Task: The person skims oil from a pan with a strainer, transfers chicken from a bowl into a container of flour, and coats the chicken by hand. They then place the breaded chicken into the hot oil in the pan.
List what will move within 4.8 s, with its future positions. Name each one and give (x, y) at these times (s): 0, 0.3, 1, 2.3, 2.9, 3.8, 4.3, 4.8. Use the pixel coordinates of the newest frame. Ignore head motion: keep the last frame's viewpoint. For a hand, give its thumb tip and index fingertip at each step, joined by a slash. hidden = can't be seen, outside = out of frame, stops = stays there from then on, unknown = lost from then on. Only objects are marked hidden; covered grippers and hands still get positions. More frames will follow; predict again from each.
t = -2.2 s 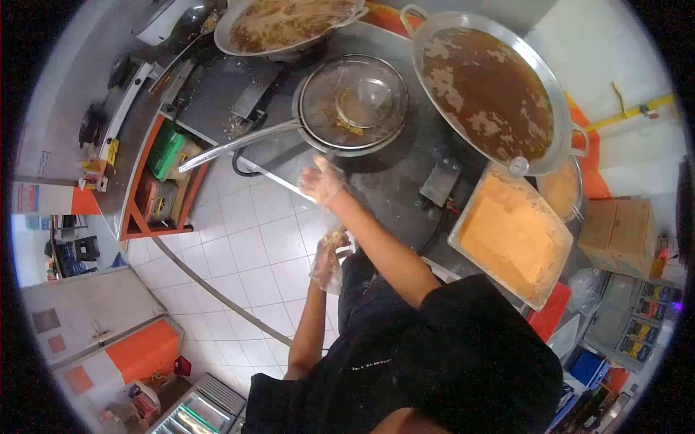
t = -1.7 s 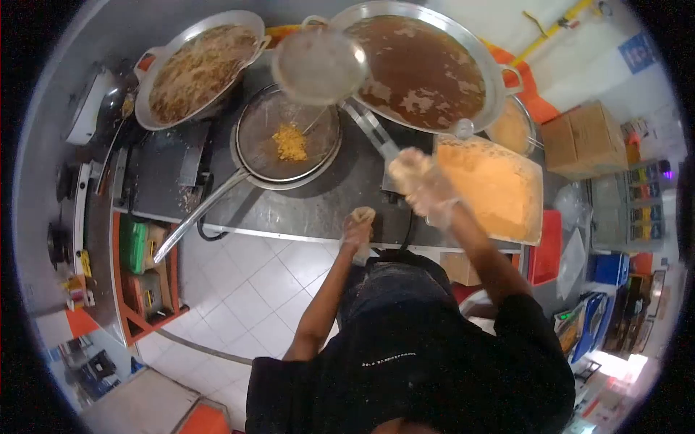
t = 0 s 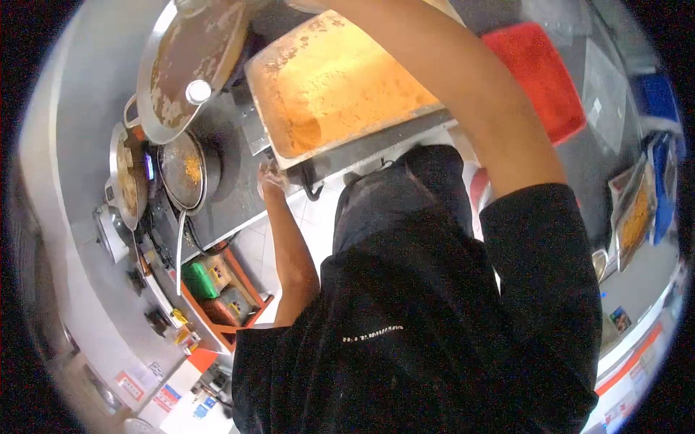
round fine-mesh metal skimmer: hidden hidden (194, 68) (139, 185) outside (149, 100) (131, 169) (141, 186)

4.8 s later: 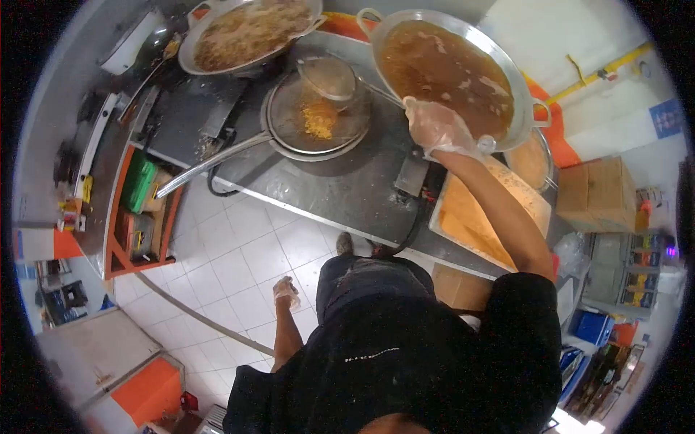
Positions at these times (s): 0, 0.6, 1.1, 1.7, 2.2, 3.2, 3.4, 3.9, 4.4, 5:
round fine-mesh metal skimmer: (330, 79) (513, 81) (458, 102) (424, 81) (321, 95) (504, 59) (502, 86) (437, 86) (392, 55) (332, 92)
left hand: (287, 277)/(291, 279) (300, 271)/(300, 275) (320, 282)/(320, 286) (309, 279)/(313, 283) (296, 282)/(299, 285) (304, 275)/(307, 279) (313, 279)/(314, 283) (317, 282)/(319, 286) (301, 282)/(304, 285) (287, 284)/(294, 288)
right hand: (416, 109)/(419, 116) (550, 126)/(550, 123) (518, 133)/(518, 131) (517, 126)/(512, 130) (394, 106)/(398, 107) (541, 96)/(542, 95) (527, 111)/(527, 109) (497, 128)/(496, 128) (481, 107)/(481, 110) (419, 118)/(422, 120)

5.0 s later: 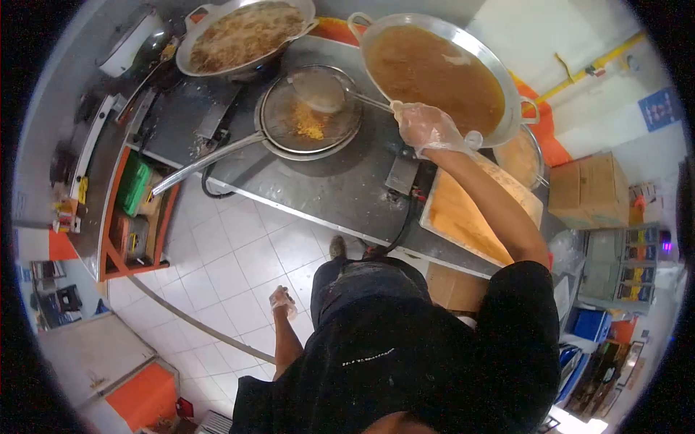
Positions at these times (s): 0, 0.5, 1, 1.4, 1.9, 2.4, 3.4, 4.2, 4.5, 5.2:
round fine-mesh metal skimmer: (323, 91) (492, 51) (444, 75) (404, 57) (338, 63) (317, 112) (330, 110) stops
wire scoop strainer with handle: hidden hidden hidden hidden hidden hidden (533, 167) (523, 155) stops
scoopful of raw chicken pieces: hidden hidden hidden hidden hidden hidden (534, 156) (520, 147) (516, 147) (512, 144)
left hand: (280, 285)/(287, 289) (287, 282)/(293, 284) (304, 287)/(308, 291) (300, 296)/(305, 298) (298, 292)/(294, 288) (303, 256)/(306, 259) (390, 280)/(387, 282) (471, 214)/(463, 211) (479, 223)/(469, 203) (466, 257)/(460, 241)
right hand: (406, 113)/(409, 116) (534, 100)/(534, 94) (481, 103)/(484, 104) (466, 94)/(466, 100) (419, 123)/(413, 112) (367, 172)/(372, 167) (545, 182)/(548, 186) (538, 170)/(540, 174) (539, 173)/(540, 179) (535, 180)/(535, 186)

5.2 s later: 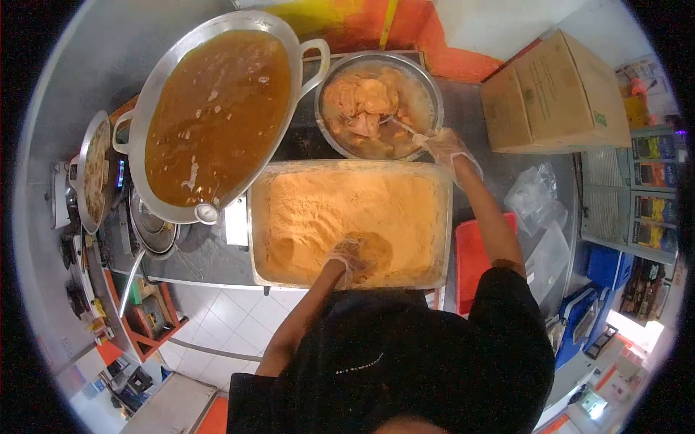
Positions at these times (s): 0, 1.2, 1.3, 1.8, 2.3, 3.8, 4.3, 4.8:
wire scoop strainer with handle: (380, 113) (390, 129) (390, 124) (385, 124) (398, 97) (405, 126) (401, 75) (412, 113)
scoopful of raw chicken pieces: (364, 101) (383, 109) (383, 105) (379, 100) (392, 72) (363, 232) stops
left hand: (363, 267)/(359, 245) (339, 231)/(328, 209) (323, 236)/(304, 210) (348, 251)/(340, 236) (365, 259)/(363, 253) (324, 240)/(339, 212) (325, 234)/(334, 217) (329, 230)/(335, 215)
right hand: (419, 140)/(429, 144) (430, 168)/(435, 174) (432, 165)/(437, 171) (425, 165)/(429, 173) (431, 164)/(434, 171) (451, 194)/(461, 188) (428, 87)/(436, 86) (457, 108)/(451, 108)

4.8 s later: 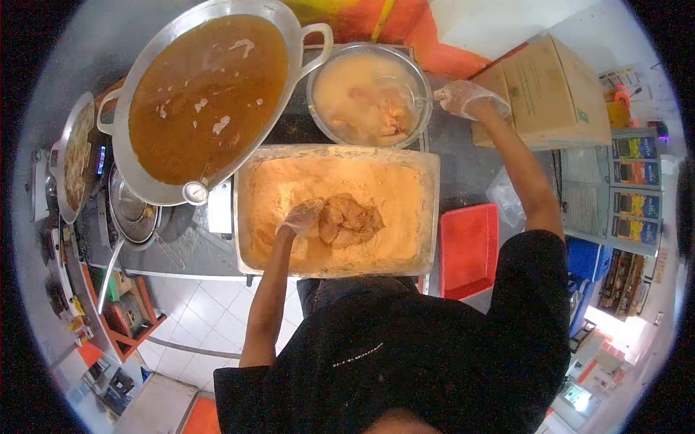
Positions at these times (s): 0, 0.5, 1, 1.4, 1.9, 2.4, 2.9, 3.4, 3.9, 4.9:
wire scoop strainer with handle: (404, 102) (391, 120) (369, 117) (363, 112) (360, 106) (377, 110) (391, 97) (384, 113) (396, 93) (377, 130)
scoopful of raw chicken pieces: (382, 111) (369, 121) (350, 111) (346, 104) (346, 97) (362, 100) (381, 83) (379, 100) (393, 70) (376, 109)
left hand: (314, 218)/(320, 203) (312, 219)/(321, 201) (309, 227)/(321, 202) (314, 217)/(320, 201) (310, 218)/(319, 203) (307, 227)/(321, 201) (317, 226)/(323, 210) (315, 243)/(318, 232) (312, 244)/(312, 238) (312, 262)/(309, 251)
right hand: (448, 99)/(442, 99) (431, 118)/(423, 115) (407, 126)/(407, 118) (403, 127)/(405, 120) (400, 132)/(400, 127) (419, 148)/(416, 139) (429, 141)/(427, 136) (414, 159)/(412, 153) (424, 159)/(422, 148) (399, 173)/(398, 168)

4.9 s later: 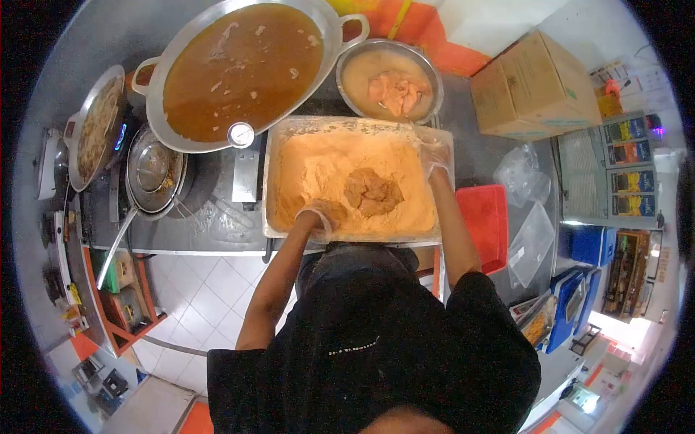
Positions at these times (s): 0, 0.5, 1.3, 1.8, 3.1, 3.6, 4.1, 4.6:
wire scoop strainer with handle: (401, 103) (411, 75) (409, 184) (438, 102) (382, 100) (382, 90) (399, 77) (399, 98)
scoopful of raw chicken pieces: (396, 93) (407, 61) (394, 182) (391, 195) stops
scoopful of raw chicken pieces: hidden hidden hidden hidden (368, 92) (370, 81) (390, 64) (390, 84)
left hand: (338, 227)/(334, 219) (331, 228)/(329, 219) (333, 152)/(327, 142) (344, 173)/(340, 148) (331, 177)/(316, 177) (329, 178)/(318, 177) (329, 182)/(320, 176) (328, 213)/(324, 204)
right hand: (421, 140)/(419, 138) (428, 129)/(425, 125) (446, 242)/(449, 233) (465, 173)/(468, 167) (417, 110)/(417, 110) (416, 117)/(413, 112) (432, 118)/(429, 111) (426, 139)/(424, 133)

